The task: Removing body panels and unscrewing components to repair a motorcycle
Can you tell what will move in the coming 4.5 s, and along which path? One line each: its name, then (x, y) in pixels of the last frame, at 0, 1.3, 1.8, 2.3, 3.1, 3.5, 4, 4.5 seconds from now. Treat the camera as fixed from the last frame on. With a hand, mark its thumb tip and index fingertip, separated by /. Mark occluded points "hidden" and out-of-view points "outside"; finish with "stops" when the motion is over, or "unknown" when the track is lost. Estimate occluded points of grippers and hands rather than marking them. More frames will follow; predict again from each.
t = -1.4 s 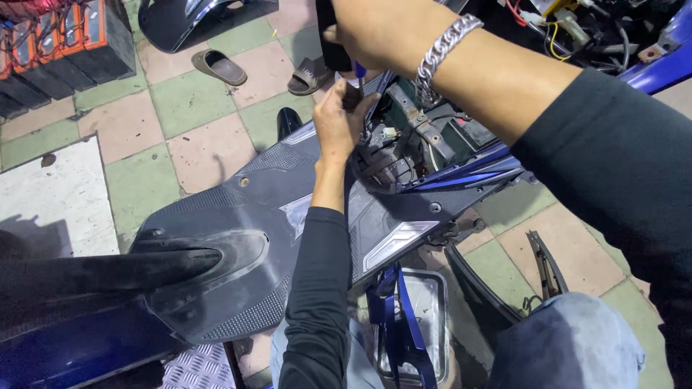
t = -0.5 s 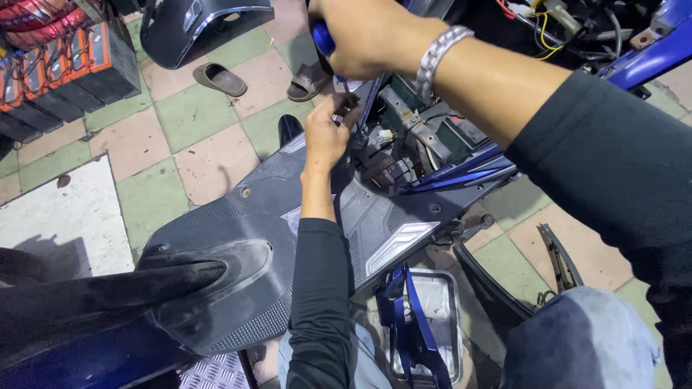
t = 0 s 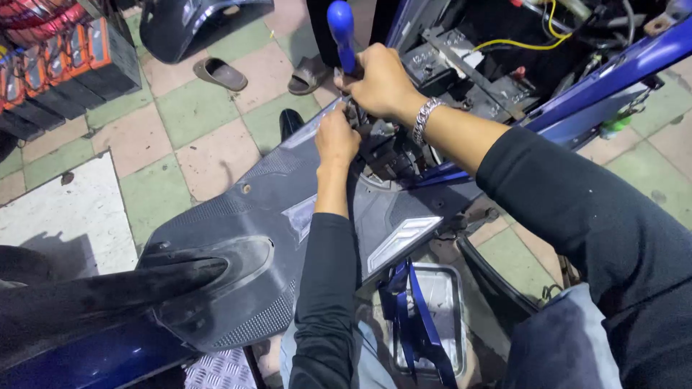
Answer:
blue-handled screwdriver: (346, 54) (494, 159) (475, 189) (457, 198) (462, 199) (551, 182) (556, 158) (545, 167)
left hand: (359, 131)/(348, 114) (474, 298)/(466, 296) (435, 206)/(420, 183) (422, 187)/(415, 173) (439, 188)/(418, 180) (441, 185)/(424, 170) stops
right hand: (337, 82)/(343, 87) (490, 178)/(507, 202) (472, 213)/(484, 225) (452, 209)/(465, 214) (443, 199)/(451, 214) (516, 180)/(511, 195) (509, 166)/(513, 172) (505, 170)/(509, 183)

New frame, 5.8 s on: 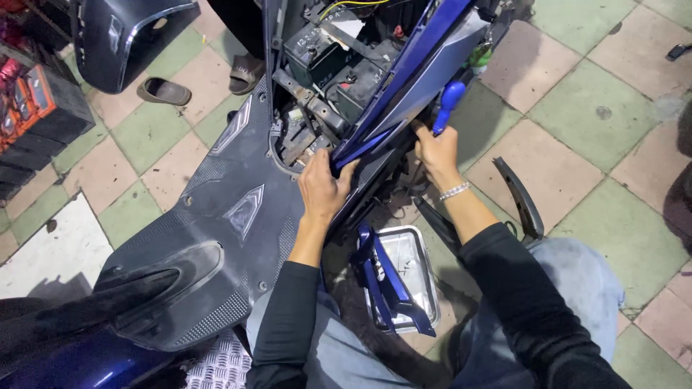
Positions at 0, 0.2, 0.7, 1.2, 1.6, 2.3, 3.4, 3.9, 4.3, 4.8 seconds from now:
blue-handled screwdriver: (446, 112) (443, 111) (444, 112) (419, 150) (398, 151) (427, 193) (522, 365) (525, 385) outside hidden
left hand: (355, 161)/(332, 154) (359, 159)/(334, 149) (357, 158)/(333, 146) (260, 197)/(246, 194) (184, 325)/(164, 348) (234, 339)/(205, 354) (429, 317)/(419, 308) (390, 266)/(389, 262) (442, 349)/(435, 371) unknown
right hand: (414, 124)/(416, 142) (413, 121)/(414, 144) (414, 123)/(419, 136) (403, 142)/(398, 145) (381, 149)/(377, 142) (404, 193)/(406, 188) (493, 348)/(484, 372) (496, 382)/(496, 385) outside unknown

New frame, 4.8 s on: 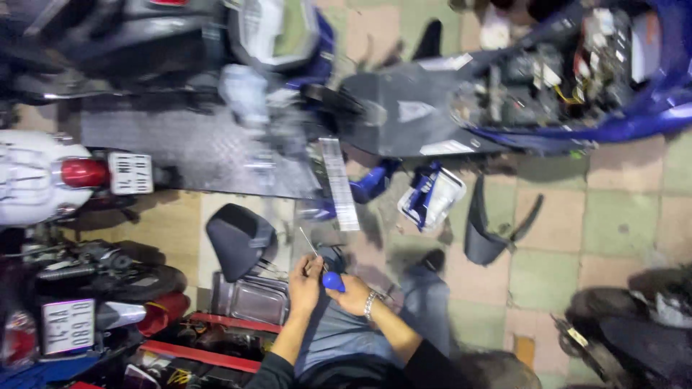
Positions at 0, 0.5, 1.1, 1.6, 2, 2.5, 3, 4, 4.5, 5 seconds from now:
blue-handled screwdriver: (333, 282) (136, 247) (62, 36) outside outside outside outside (417, 24) (387, 107) (446, 17)
thin yellow-handled screwdriver: (313, 249) (145, 241) (100, 81) outside outside outside outside (395, 25) (377, 103) (462, 9)
left hand: (319, 258)/(321, 257) (113, 238)/(119, 234) (77, 71)/(89, 65) outside outside outside (426, 8)/outside (414, 65)/(417, 69) (433, 38)/(432, 44) (528, 10)/(540, 27)
right hand: (325, 289)/(331, 292) (162, 257)/(169, 236) (95, 67)/(103, 77) outside outside outside outside (403, 32)/(398, 37) (379, 98)/(372, 103) outside

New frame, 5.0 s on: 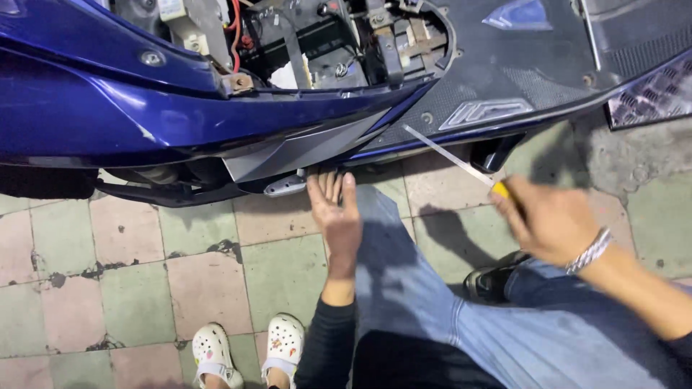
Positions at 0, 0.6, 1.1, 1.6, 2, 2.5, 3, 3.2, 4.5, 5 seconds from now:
thin yellow-handled screwdriver: (481, 176) (427, 163) (447, 202) (444, 167) (454, 92) (453, 145) (444, 166) (469, 177) (403, 182) (402, 180)
left hand: (347, 179)/(316, 172) (352, 171)/(328, 165) (364, 172)/(334, 167) (351, 166)/(336, 163) (342, 164)/(337, 162) (344, 164)/(341, 179) (342, 172)/(332, 167) (339, 163)/(340, 169) (341, 169)/(342, 172) (336, 194)/(313, 182)
right hand: (498, 196)/(515, 200) (414, 154)/(412, 165) (447, 205)/(443, 207) (456, 181)/(450, 173) (452, 97)/(451, 93) (462, 151)/(452, 142) (451, 178)/(445, 164) (476, 192)/(467, 171) (412, 198)/(406, 182) (410, 193)/(402, 181)

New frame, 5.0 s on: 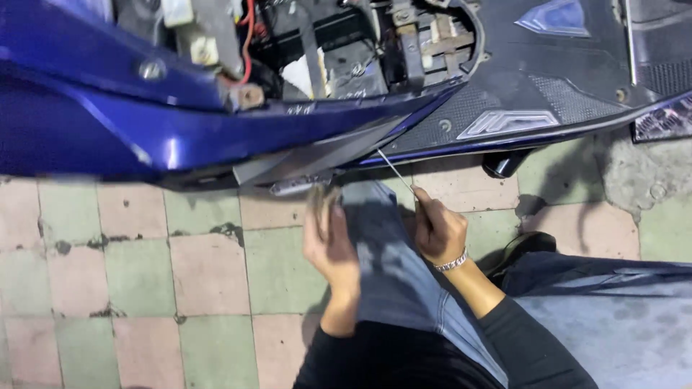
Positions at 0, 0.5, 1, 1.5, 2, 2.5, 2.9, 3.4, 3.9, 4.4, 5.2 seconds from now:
thin yellow-handled screwdriver: (412, 189) (414, 190) (411, 202) (385, 194) (369, 203) (405, 216) (414, 191) (398, 201) (400, 188) (402, 204) (384, 202)
left hand: (343, 200)/(320, 185) (324, 172)/(302, 171) (324, 165)/(303, 172) (321, 167)/(299, 167) (328, 169)/(298, 163) (331, 165)/(295, 158) (329, 166)/(292, 157) (330, 169)/(292, 160) (328, 174)/(296, 167) (329, 164)/(290, 158) (329, 160)/(298, 166)
right hand: (419, 203)/(413, 190) (421, 203)/(413, 191) (423, 226)/(416, 208) (393, 211)/(391, 204) (376, 231)/(371, 204) (406, 244)/(404, 222) (421, 216)/(422, 203) (409, 227)/(405, 203) (406, 203)/(399, 186) (407, 225)/(401, 202) (399, 235)/(393, 204)

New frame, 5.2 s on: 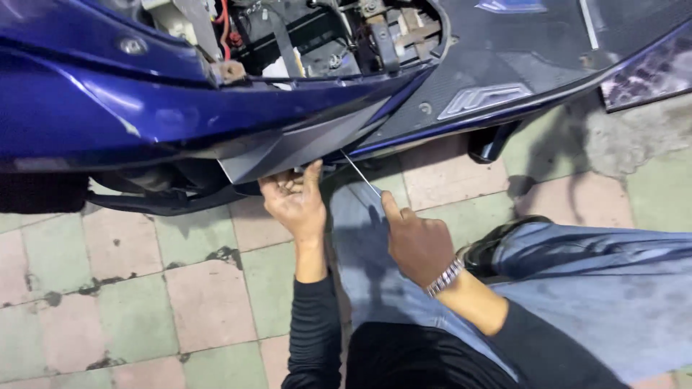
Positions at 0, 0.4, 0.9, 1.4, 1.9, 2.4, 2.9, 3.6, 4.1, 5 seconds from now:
blue-handled screwdriver: (587, 19) (587, 19) (587, 19) (587, 19) (587, 19) (587, 19) (587, 19) outside outside (496, 24)
thin yellow-handled screwdriver: (378, 193) hidden hidden hidden (523, 208) (579, 173) (587, 137) (557, 146) stops
left hand: (318, 160)/(288, 171) (312, 155)/(276, 159) (316, 162)/(283, 164) (494, 152)/(485, 147) (483, 198)/(478, 196) (555, 162)/(548, 156) (607, 7)/(576, 12) (587, 21)/(586, 33) (603, 30)/(593, 6) (409, 98)/(402, 88)
right hand: (398, 223)/(387, 193) (499, 222)/(482, 216) (454, 152)/(444, 158) (653, 153)/(644, 141) (497, 220)/(503, 215) (562, 180)/(561, 183) (546, 158)/(553, 149) (587, 117)/(579, 118) unknown

